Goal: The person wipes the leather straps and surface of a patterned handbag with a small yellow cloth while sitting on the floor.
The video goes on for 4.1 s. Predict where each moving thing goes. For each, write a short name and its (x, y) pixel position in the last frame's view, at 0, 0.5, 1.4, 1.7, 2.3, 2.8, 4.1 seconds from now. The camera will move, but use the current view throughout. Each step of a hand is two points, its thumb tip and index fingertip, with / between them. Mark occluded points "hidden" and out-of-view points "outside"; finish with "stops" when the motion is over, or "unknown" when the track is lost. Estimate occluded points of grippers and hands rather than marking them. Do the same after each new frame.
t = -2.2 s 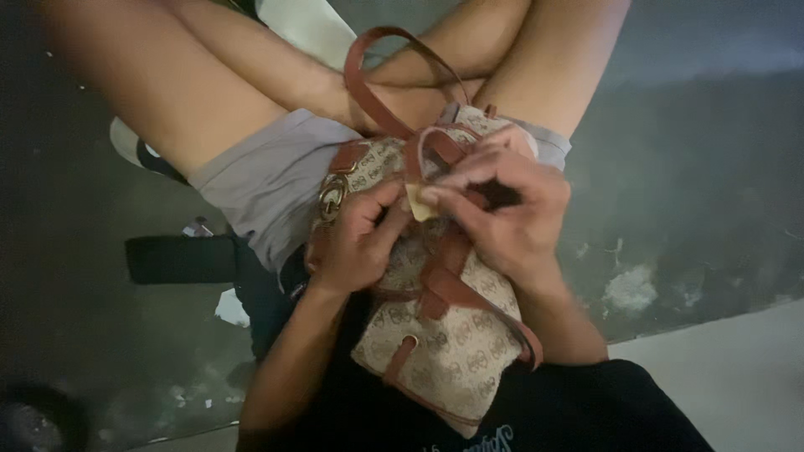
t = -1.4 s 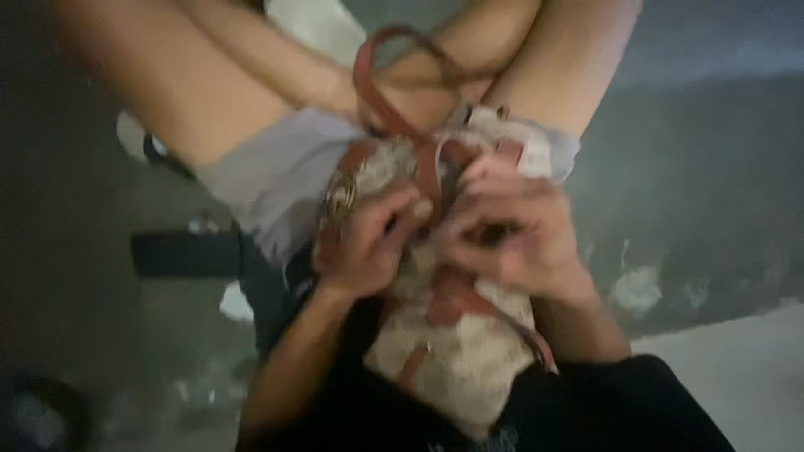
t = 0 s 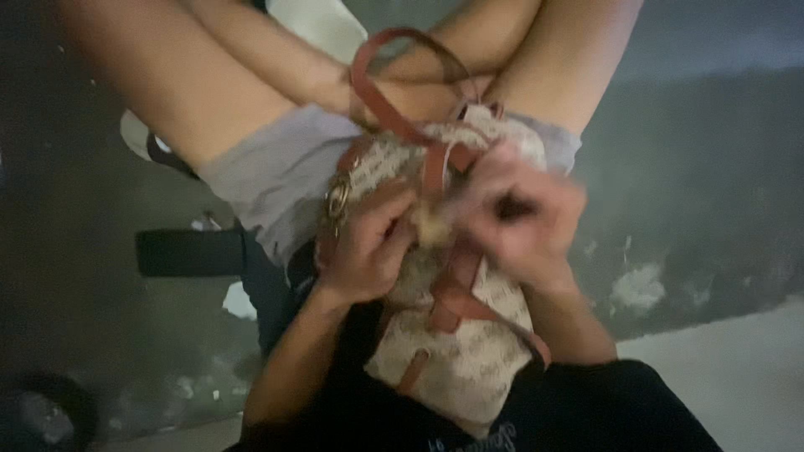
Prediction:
small yellow cloth: (431, 230) (423, 258) (443, 180) (424, 236) (422, 252) (435, 211) (425, 252)
left hand: (412, 211)/(428, 222) (412, 204)/(429, 220) (417, 190)/(458, 168) (418, 183)/(454, 157) (403, 214)/(429, 200) (412, 204)/(447, 189) (398, 214)/(425, 223)
right hand: (442, 204)/(463, 206) (425, 249)/(449, 240) (456, 163)/(477, 160) (418, 223)/(441, 216) (420, 240)/(437, 232) (450, 197)/(457, 199) (446, 247)/(449, 240)

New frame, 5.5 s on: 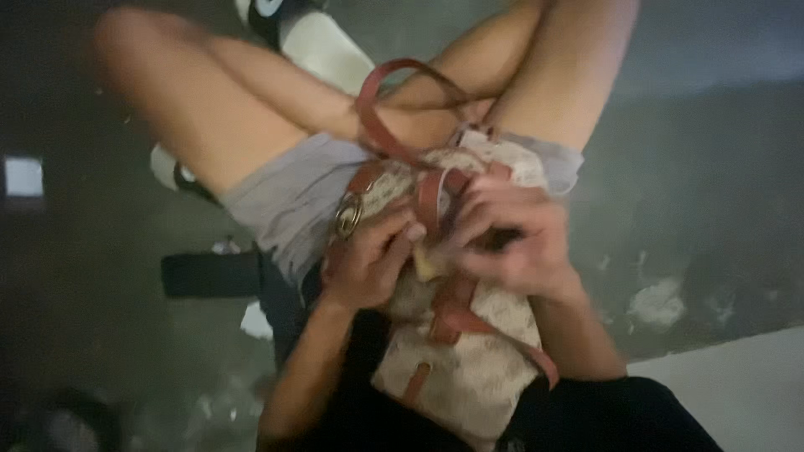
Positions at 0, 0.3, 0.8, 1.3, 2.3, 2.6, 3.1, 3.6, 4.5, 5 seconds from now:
patterned handbag with brown leather straps: (443, 290) (443, 285) (443, 279) (443, 283) (447, 283) (445, 278) stops
small yellow cloth: (427, 264) (474, 185) (449, 188) (428, 230) (474, 226) (447, 248) (446, 238) (450, 229) (448, 234) (448, 220)
left hand: (407, 214)/(410, 240) (410, 221)/(410, 246) (418, 208)/(452, 215) (414, 218)/(449, 192) (424, 218)/(421, 242) (405, 213)/(415, 235) (412, 218)/(423, 235) (410, 214)/(416, 242) (415, 215)/(413, 236) (423, 204)/(417, 233)
right hand: (463, 229)/(468, 221) (488, 174)/(512, 177) (451, 185)/(476, 180) (428, 220)/(453, 214) (489, 208)/(483, 204) (431, 232)/(446, 216) (431, 213)/(450, 199) (441, 196)/(461, 188) (443, 209)/(459, 206) (440, 204)/(472, 193)

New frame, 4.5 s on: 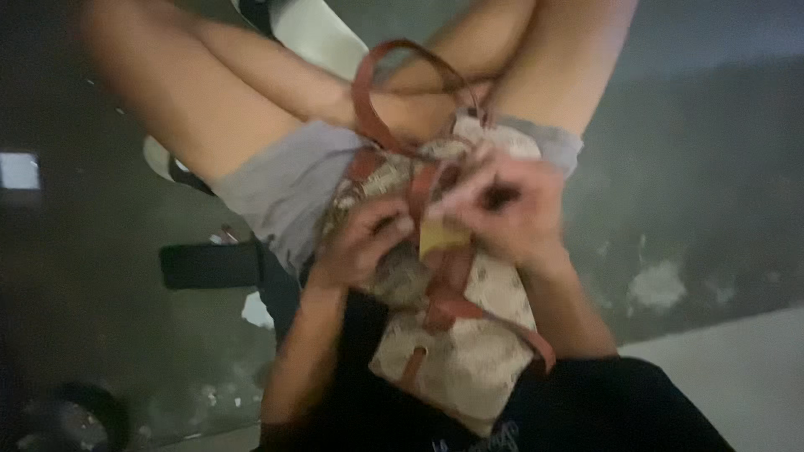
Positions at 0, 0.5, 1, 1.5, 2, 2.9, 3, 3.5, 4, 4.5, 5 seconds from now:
small yellow cloth: (441, 236) (440, 221) (461, 200) (452, 220) (437, 250) (453, 195) (448, 200) (433, 223) (427, 224) (440, 196) (423, 219)
left hand: (408, 217)/(407, 237) (414, 207)/(409, 236) (419, 238)/(414, 244) (424, 230)/(424, 240) (421, 217)/(437, 225) (415, 226)/(429, 222) (409, 223)/(428, 222) (407, 223)/(411, 242) (405, 226)/(392, 238) (400, 214)/(410, 234) (391, 210)/(417, 214)
right hand: (435, 211)/(451, 207) (432, 205)/(464, 194) (461, 190)/(472, 183) (431, 213)/(451, 202) (422, 235)/(443, 225) (440, 194)/(470, 172) (434, 196)/(460, 175) (419, 208)/(439, 202) (420, 200)/(435, 205) (424, 187)/(445, 173) (413, 203)/(422, 203)

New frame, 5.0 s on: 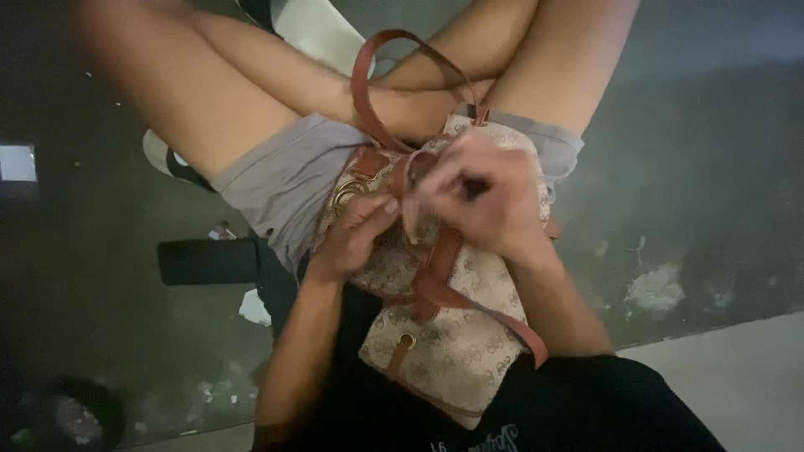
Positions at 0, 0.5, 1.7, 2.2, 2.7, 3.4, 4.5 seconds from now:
small yellow cloth: (420, 210) (411, 231) (424, 197) (416, 189) (403, 231) (412, 203) (426, 168)
left hand: (390, 204)/(416, 208) (385, 211)/(399, 232) (392, 215)/(404, 234) (390, 209)/(407, 220) (383, 212)/(380, 237) (390, 217)/(390, 244) (389, 212)/(421, 212)
right hand: (411, 194)/(419, 194) (398, 221)/(419, 206) (404, 189)/(417, 190) (407, 172)/(424, 164) (395, 222)/(406, 212) (406, 191)/(420, 190) (405, 159)/(423, 148)

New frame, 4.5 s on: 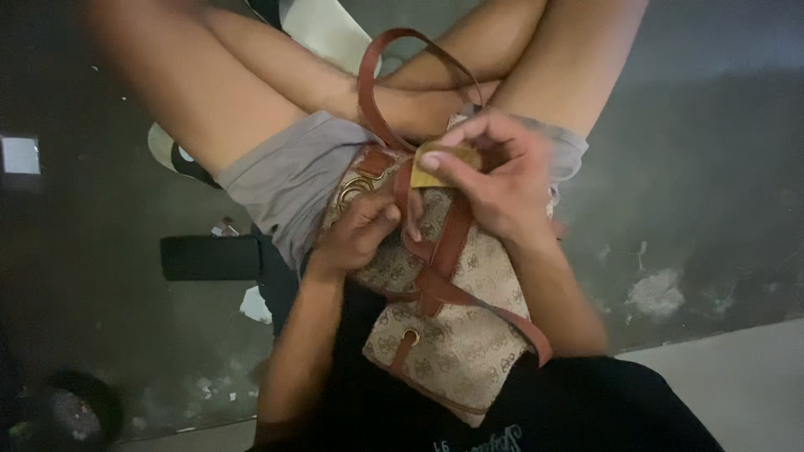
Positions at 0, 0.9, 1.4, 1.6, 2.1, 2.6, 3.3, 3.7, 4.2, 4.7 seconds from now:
small yellow cloth: (437, 167) (421, 221) (418, 231) (422, 235) (442, 219) (437, 180) (409, 208) (399, 211) (407, 201) (400, 221)
left hand: (397, 210)/(428, 211) (397, 222)/(416, 235) (384, 213)/(395, 226) (391, 201)/(419, 196) (391, 190)/(416, 202) (396, 171)/(433, 182) (388, 180)/(403, 215) (388, 174)/(407, 210) (392, 183)/(402, 218) (388, 174)/(410, 213)
right hand: (417, 158)/(435, 147) (410, 188)/(430, 198) (411, 216)/(428, 212) (412, 224)/(414, 226) (438, 219)/(436, 217) (419, 175)/(429, 157) (403, 187)/(417, 181) (394, 190)/(414, 185) (419, 175)/(429, 177) (384, 205)/(406, 200)

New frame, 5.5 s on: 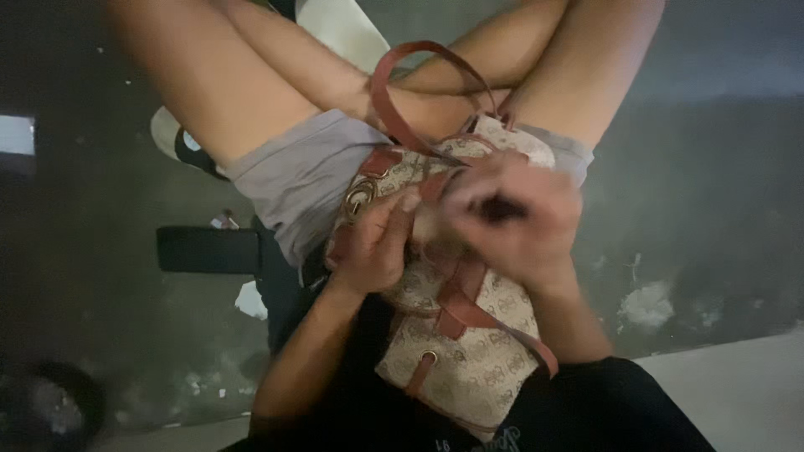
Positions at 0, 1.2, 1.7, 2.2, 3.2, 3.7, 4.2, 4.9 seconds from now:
patterned handbag with brown leather straps: (447, 277) (452, 279) (448, 280) (452, 291) (453, 296) (446, 280) (450, 291) (451, 284)
small yellow cloth: (430, 223) (427, 233) (442, 211) (425, 269) (427, 260) (427, 205) (429, 228) (431, 239)
left hand: (410, 197)/(408, 230) (410, 209)/(427, 210) (406, 225)/(420, 200) (426, 213)/(448, 229) (411, 216)/(439, 225) (406, 194)/(441, 206) (411, 212)/(431, 214) (425, 199)/(445, 220)
right hand: (443, 193)/(451, 209) (446, 199)/(451, 226) (439, 192)/(461, 187) (416, 258)/(431, 255) (416, 250)/(436, 251) (445, 188)/(465, 195) (446, 222)/(469, 220) (439, 213)/(465, 216)

